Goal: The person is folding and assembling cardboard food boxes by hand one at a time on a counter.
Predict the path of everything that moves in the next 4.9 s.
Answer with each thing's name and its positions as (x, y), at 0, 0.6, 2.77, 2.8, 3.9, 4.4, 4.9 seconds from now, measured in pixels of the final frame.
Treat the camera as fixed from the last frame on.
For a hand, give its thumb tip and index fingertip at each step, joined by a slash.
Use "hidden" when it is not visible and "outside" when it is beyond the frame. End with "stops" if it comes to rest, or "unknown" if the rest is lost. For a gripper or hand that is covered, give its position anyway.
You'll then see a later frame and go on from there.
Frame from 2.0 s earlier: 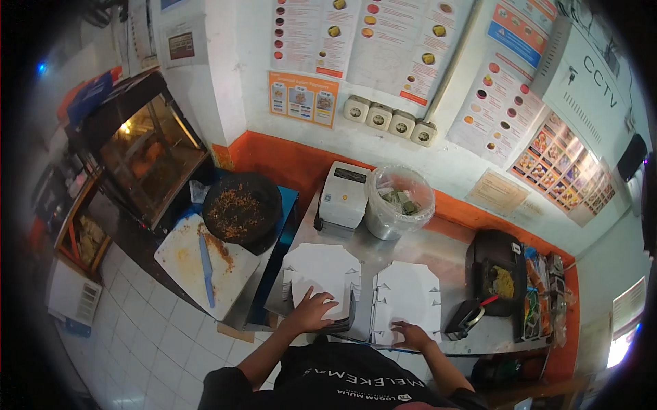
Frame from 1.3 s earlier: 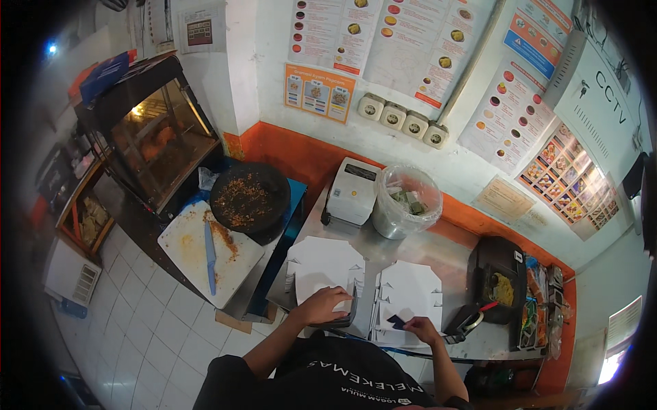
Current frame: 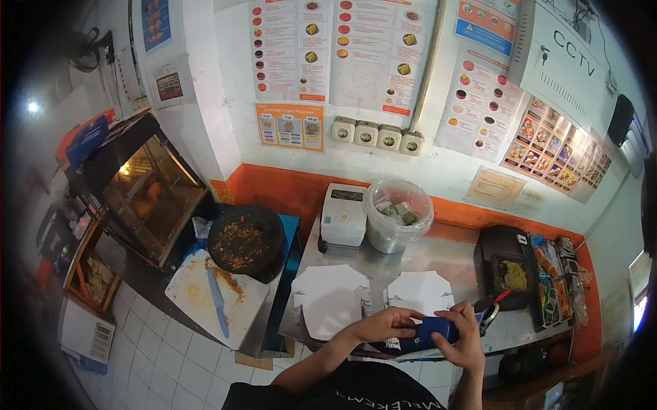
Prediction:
white and blue cardboard box blank: (428, 328) (394, 304) (331, 295) (332, 294) (325, 295) stops
left hand: (415, 331)/(428, 321) (409, 345)/(425, 330) (314, 336)/(321, 331) (315, 336)/(321, 332) (328, 356)/(325, 336) (328, 355)/(327, 333) (331, 350)/(329, 330)
right hand: (442, 332)/(445, 314) (444, 311)/(463, 283) (362, 321)/(362, 315) (362, 322)/(361, 315) (392, 348)/(398, 324) (413, 355)/(410, 341) (426, 330)/(429, 328)

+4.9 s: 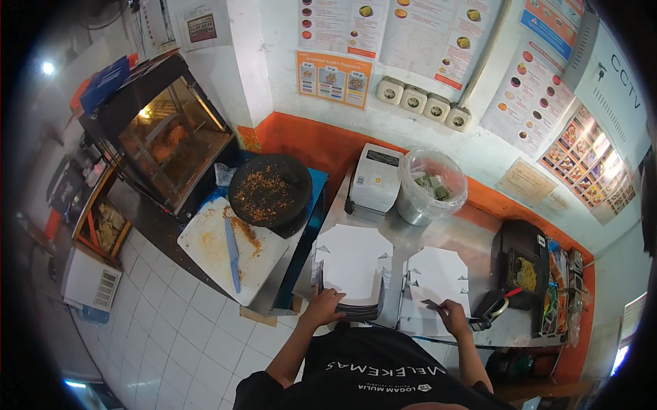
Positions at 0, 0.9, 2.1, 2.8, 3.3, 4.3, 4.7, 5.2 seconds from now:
white and blue cardboard box blank: (437, 284) (450, 305) (434, 267) (411, 262) (387, 245) (377, 231) (367, 240) (357, 256)
left hand: (343, 316)/(343, 295) (436, 305)/(440, 299) (429, 330)/(446, 323) (411, 276)/(417, 257) (385, 259)/(396, 254) (385, 248)/(392, 250) (378, 267)/(382, 271) (340, 302)/(334, 291)
right hand: (437, 311)/(440, 309) (473, 315)/(472, 311) (486, 285)/(504, 266) (440, 309)/(441, 300) (430, 312)/(418, 298) (405, 268)/(409, 248) (381, 282)/(395, 258) (371, 288)/(380, 284)

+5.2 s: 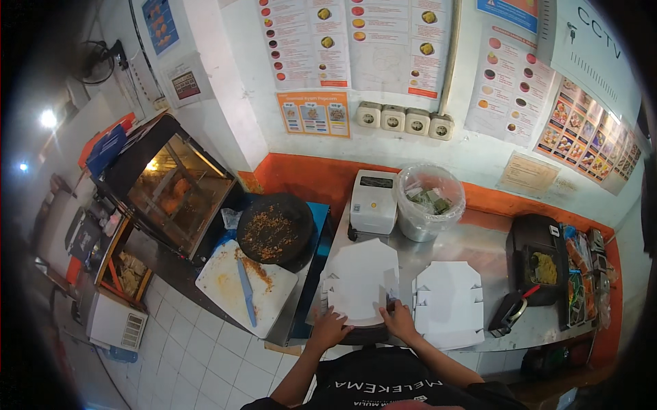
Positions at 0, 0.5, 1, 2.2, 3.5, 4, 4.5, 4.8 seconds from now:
white and blue cardboard box blank: (449, 303) (449, 303) (449, 303) (451, 330) (481, 326) (465, 330) (448, 310) (441, 292)
left hand: (351, 327)/(345, 317) (345, 327)/(341, 325) (348, 344)/(345, 322) (412, 323)/(421, 326) (458, 331)/(465, 308) (463, 331)/(466, 318) (456, 319)/(464, 319) (458, 330)/(458, 321)
right hand: (379, 310)/(389, 305) (380, 314)/(389, 312) (404, 337)/(411, 316) (457, 330)/(454, 326) (493, 353)/(493, 343) (511, 345)/(511, 339) (472, 340)/(477, 325) (457, 341)/(472, 315)

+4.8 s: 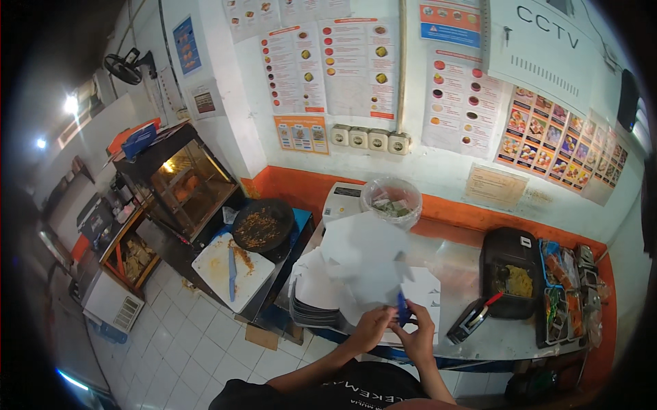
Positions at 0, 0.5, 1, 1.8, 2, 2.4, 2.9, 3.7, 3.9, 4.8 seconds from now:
white and blue cardboard box blank: (368, 266) (338, 262) (322, 268) stops
white and blue cardboard box blank: (422, 294) (422, 294) (422, 294) (422, 294) (407, 301) (403, 295) (406, 286) (401, 282) (408, 290) (386, 280)
left hand: (391, 312)/(397, 308) (338, 307)/(345, 303) (320, 308)/(330, 308) (322, 322)/(330, 314) (325, 317)/(331, 308) (344, 317)/(353, 303) (382, 324)/(392, 298) (385, 296)/(393, 293) (388, 298)/(393, 298) (388, 298)/(410, 278)
right hand: (392, 324)/(408, 302) (373, 315)/(382, 302) (394, 352)/(395, 338) (396, 349)/(397, 343) (398, 340)/(399, 339) (396, 334)/(398, 332) (399, 327)/(398, 321) (415, 318)/(410, 312) (416, 316)/(411, 309) (403, 297)/(411, 282)

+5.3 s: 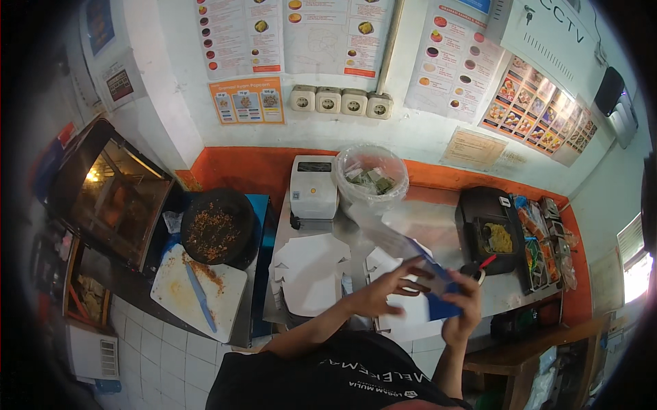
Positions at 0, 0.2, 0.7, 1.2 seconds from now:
white and blue cardboard box blank: (413, 261) (407, 264) (351, 239) (322, 237)
left hand: (404, 309)/(425, 272) (383, 263)/(399, 252) (369, 261)/(378, 253) (355, 275)/(359, 271)
right hand: (452, 300)/(448, 288) (427, 304)/(419, 294) (399, 301)/(390, 291) (360, 285)/(367, 264)

